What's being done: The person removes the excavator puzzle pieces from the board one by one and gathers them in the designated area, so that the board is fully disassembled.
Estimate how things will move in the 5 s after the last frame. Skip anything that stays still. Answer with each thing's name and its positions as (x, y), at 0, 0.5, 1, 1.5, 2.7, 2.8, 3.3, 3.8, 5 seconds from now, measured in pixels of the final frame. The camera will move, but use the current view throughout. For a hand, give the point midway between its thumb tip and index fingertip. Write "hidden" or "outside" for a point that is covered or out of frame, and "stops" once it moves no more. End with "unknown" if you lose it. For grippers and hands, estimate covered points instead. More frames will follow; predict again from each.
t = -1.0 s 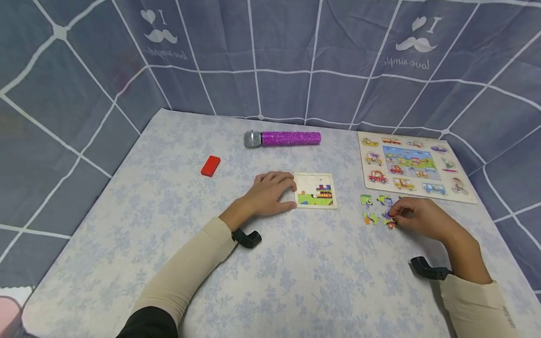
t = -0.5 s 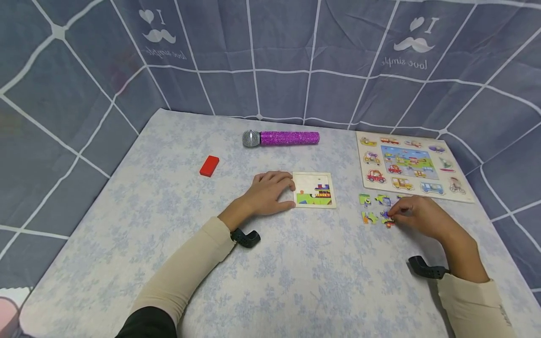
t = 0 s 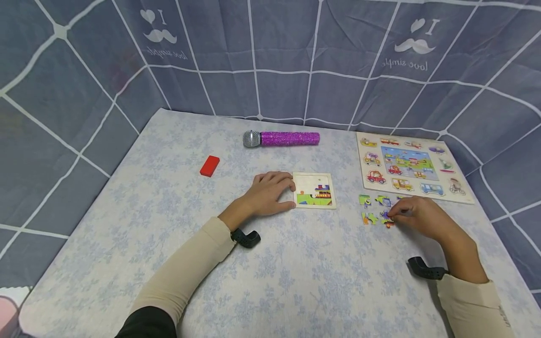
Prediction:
purple striped jigsaw piece: (323, 191) (323, 191) (323, 191) (323, 191) (323, 190) (323, 190) (323, 190) (323, 188) (370, 229)
right hand: (389, 220) (389, 219) (389, 219) (386, 213) (319, 193) (320, 193) (319, 192) (320, 191) (367, 234)

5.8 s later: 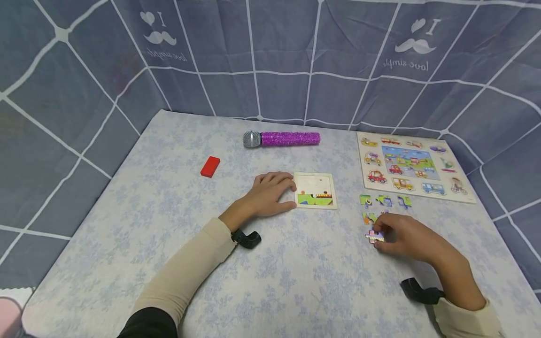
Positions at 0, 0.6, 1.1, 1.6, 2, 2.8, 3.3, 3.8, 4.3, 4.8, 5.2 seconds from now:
purple striped jigsaw piece: (374, 236) (376, 235) (395, 217) (391, 214) (393, 214) (410, 221) stops
right hand: (372, 241) (374, 241) (395, 222) (391, 217) (394, 218) (409, 224) (382, 214) (302, 197) stops

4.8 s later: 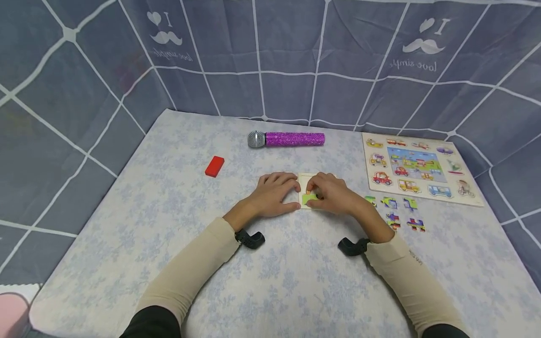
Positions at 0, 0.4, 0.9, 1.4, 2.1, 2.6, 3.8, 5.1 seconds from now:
green and blue corner jigsaw piece: (308, 199) (306, 199) (306, 198) (330, 180) (372, 240) stops
right hand: (305, 199) (303, 199) (305, 198) (330, 184) (374, 246) (378, 247) (313, 196) (319, 203)

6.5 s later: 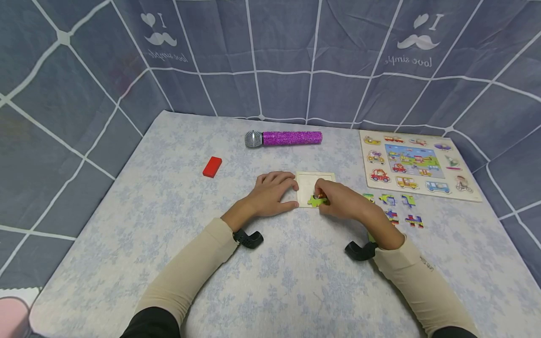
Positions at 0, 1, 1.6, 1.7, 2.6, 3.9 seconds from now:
green edge jigsaw piece: (317, 201) (369, 195) (403, 238) (398, 242) (396, 239) hidden
right hand: (317, 203) (366, 198) (403, 240) (398, 244) (396, 241) (316, 195)

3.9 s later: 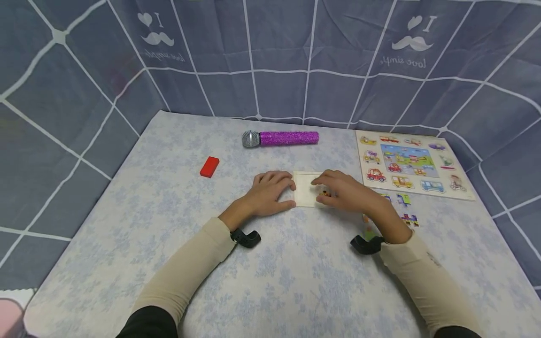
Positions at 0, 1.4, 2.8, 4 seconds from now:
green and orange corner jigsaw piece: (325, 194) (325, 196) (351, 191) (413, 240)
right hand: (313, 194) (321, 198) (349, 194) (411, 244)

